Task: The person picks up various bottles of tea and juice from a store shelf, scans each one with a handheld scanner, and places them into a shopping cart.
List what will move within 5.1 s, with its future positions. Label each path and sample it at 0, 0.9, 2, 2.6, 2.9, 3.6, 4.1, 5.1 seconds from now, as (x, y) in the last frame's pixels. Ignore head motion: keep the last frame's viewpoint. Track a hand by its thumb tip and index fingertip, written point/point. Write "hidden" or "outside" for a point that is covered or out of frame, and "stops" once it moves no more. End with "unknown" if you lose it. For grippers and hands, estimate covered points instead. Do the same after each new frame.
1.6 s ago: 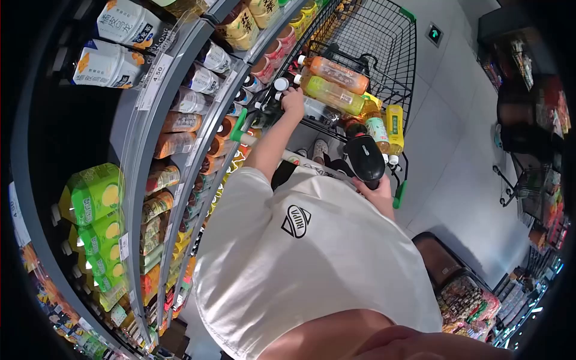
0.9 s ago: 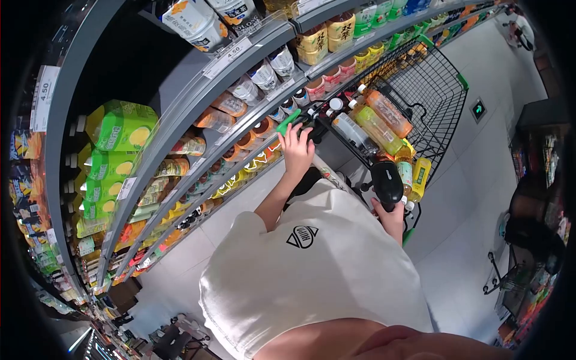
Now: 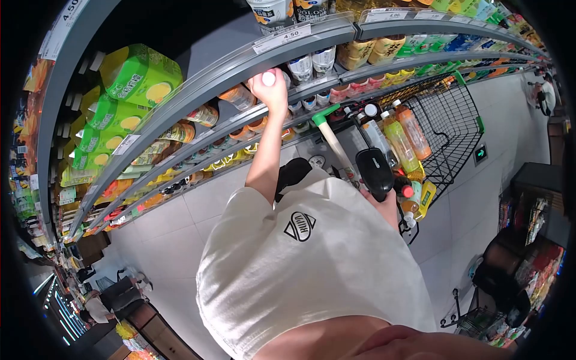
black handheld barcode scanner: (374, 172) (413, 183) hidden hidden hidden (376, 218) (388, 201) (390, 205)
jasmine oolong tea bottle with white and blue label: (269, 85) (315, 138) (338, 144) (328, 161) (344, 176) (322, 165) (325, 167) (319, 174)
left hand: (277, 66)/(273, 68) (246, 129)/(233, 127) (266, 122)/(284, 119) (284, 179)/(294, 163) (319, 221)/(337, 201) (279, 192)/(283, 144) (297, 200)/(282, 155) (288, 217)/(274, 211)
right hand: (363, 189)/(370, 182) (388, 205)/(395, 173) unknown

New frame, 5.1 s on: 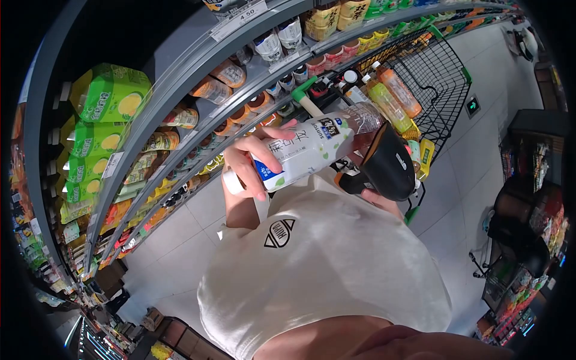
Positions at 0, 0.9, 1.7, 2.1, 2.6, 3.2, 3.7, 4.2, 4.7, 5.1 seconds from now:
black handheld barcode scanner: (387, 165) (411, 161) (418, 140) (434, 144) (427, 135) (361, 170) (402, 193) (404, 214) (401, 187) (400, 175)
jasmine oolong tea bottle with white and blue label: (306, 148) (322, 141) (357, 151) (341, 133) (330, 123) (316, 112) (369, 98) (381, 106) stops
left hand: (278, 198)/(261, 195) (296, 195)/(277, 184) (321, 211)/(318, 207) (309, 183)/(285, 172) (301, 168)/(284, 163) (309, 172)/(293, 179) (337, 85)/(338, 84) (370, 77)/(375, 85) (367, 88)/(369, 93) (361, 100)/(352, 89)
right hand: (373, 154)/(372, 131) (390, 173)/(392, 139) (398, 165)/(400, 134) (407, 164)/(413, 138) (396, 152)/(408, 124) (365, 202)/(367, 169) (388, 217)/(403, 194) (385, 224)/(399, 216) (385, 199)/(393, 195) (383, 189)/(392, 186)

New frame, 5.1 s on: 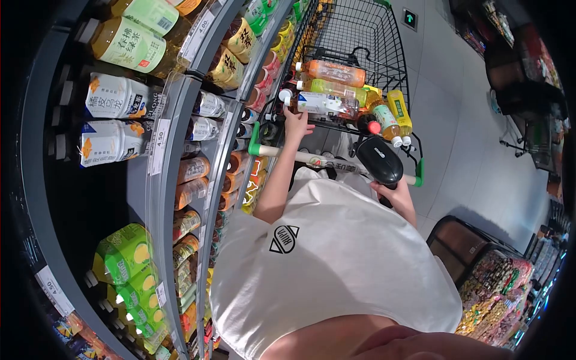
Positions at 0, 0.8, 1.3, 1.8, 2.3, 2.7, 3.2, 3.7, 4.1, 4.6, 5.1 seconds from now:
black handheld barcode scanner: (379, 160) (392, 153) (394, 156) (389, 156) (383, 150) (372, 149) (373, 149) (360, 149) (341, 144) (316, 143) (323, 130)
black wire shopping cart with green trim: (344, 88) (344, 88) (344, 88) (344, 88) (344, 88) (344, 88) (344, 88) (344, 88) (344, 88) (342, 78) (343, 75)
jasmine oolong tea bottle with white and blue label: (324, 104) (323, 106) (321, 105) (321, 105) (325, 106) (327, 107) (327, 106) (331, 105) (331, 100) (346, 59) (346, 59)
left hand: (307, 112)/(293, 107) (315, 117)/(313, 96) (316, 118)/(314, 94) (319, 119)/(310, 96) (312, 116)/(307, 97) (312, 116)/(315, 98) (335, 113)/(337, 97) (317, 116)/(322, 99) (318, 134)/(316, 113) (306, 151)/(301, 149) (309, 141)/(304, 141)
right hand: (371, 184)/(378, 174) (382, 175)/(386, 166) (384, 177)/(388, 169) (380, 177)/(384, 170) (375, 174)/(379, 166) (366, 173)/(370, 164) (366, 172)/(370, 165) (356, 173)/(359, 165) (342, 166)/(344, 157) (323, 162)/(324, 152) (321, 150)/(325, 141)

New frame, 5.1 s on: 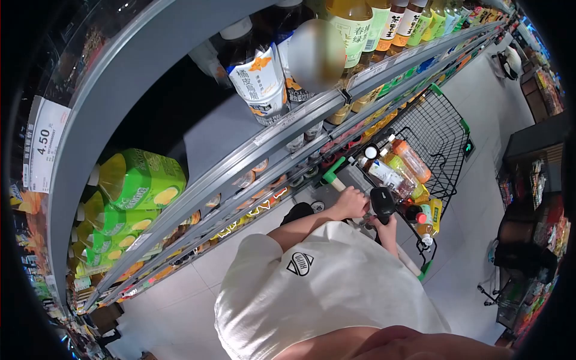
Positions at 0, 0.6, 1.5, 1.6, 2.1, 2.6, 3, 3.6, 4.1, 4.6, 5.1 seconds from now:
black handheld barcode scanner: (382, 203) (397, 192) (418, 177) (424, 171) (416, 166) (413, 169) (412, 169) (414, 170) (413, 169) (414, 170) (426, 161)
black wire shopping cart with green trim: (409, 169) (418, 162) (427, 154) (429, 152) (438, 143) (441, 152) (438, 146) (446, 145) stops
green tea bottle with pale green label: (349, 34) (349, 34) (349, 34) (349, 34) (349, 34) (349, 34) (349, 34) (349, 34) (349, 34) (368, 58) (412, 134)
left hand: (366, 205)/(362, 203) (385, 192)/(378, 191) (402, 178)/(394, 175) (406, 174)/(399, 173) (411, 168)/(412, 162) (406, 153)/(406, 156) (418, 159)/(416, 161) (416, 155)/(416, 152) (402, 18)/outside (396, 33)/(388, 40) (439, 199)/(434, 196)
right hand: (371, 218)/(377, 213) (391, 204)/(393, 199) (415, 188)/(414, 183) (423, 183)/(418, 175) (415, 184)/(417, 172) (416, 185)/(416, 168) (418, 186)/(417, 168) (420, 185)/(418, 170) (420, 186)/(418, 173) (420, 186)/(419, 172) (420, 173)/(421, 167)

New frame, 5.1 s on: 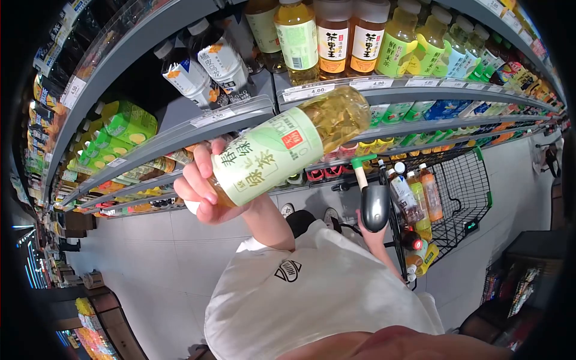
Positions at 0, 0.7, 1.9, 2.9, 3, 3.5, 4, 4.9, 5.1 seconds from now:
black handheld barcode scanner: (374, 207) (366, 229) (386, 291) (403, 318) (402, 315) (422, 299) (378, 242) (373, 198) (374, 194)
black wire shopping cart with green trim: (434, 202) (434, 202) (434, 202) (434, 202) (434, 202) (434, 202) (424, 209) (430, 201) (431, 201)
green tea bottle with pale green label: (279, 151) (340, 138) (437, 198) (426, 252) (424, 252) (435, 255) stops
left hand: (197, 200)/(204, 198) (267, 138)/(275, 147) (463, 188)/(458, 187) (423, 277)/(428, 274) (421, 276)/(426, 275) (429, 278)/(438, 279) (373, 197)/(378, 193) (364, 203)/(373, 190) (361, 204)/(371, 193)
right hand: (362, 216)/(365, 211) (359, 238)/(373, 217) (375, 283)/(383, 286) (397, 307)/(400, 311) (395, 306)/(398, 309) (413, 294)/(419, 294) (376, 257)/(384, 237) (362, 210)/(370, 202) (362, 206)/(372, 200)

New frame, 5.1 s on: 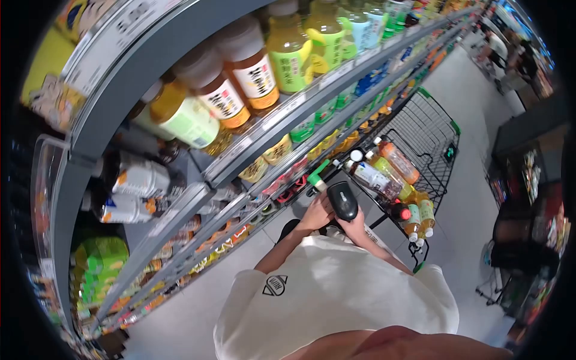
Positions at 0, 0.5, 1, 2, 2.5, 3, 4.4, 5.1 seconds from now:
black handheld barcode scanner: (342, 201) (334, 199) (330, 198) (334, 199) (330, 201) (329, 201) (334, 214) (375, 208)
amber tea bottle with white label and wide frosted cap: (253, 73) (253, 73) (253, 73) (253, 73) (262, 78) (261, 65) (247, 185) (283, 178)
left hand: (336, 214)/(339, 200) (331, 212)/(336, 203) (327, 212)/(332, 205) (285, 180)/(294, 178) (260, 59)/(234, 47) (286, 57)/(245, 43) (169, 211)/(174, 163) (217, 156)/(237, 139)
right hand: (337, 217)/(343, 207) (330, 213)/(336, 204) (326, 214)/(334, 201) (330, 213)/(335, 202) (329, 213)/(333, 202) (328, 215)/(332, 202) (329, 217)/(332, 204) (333, 234)/(352, 192)

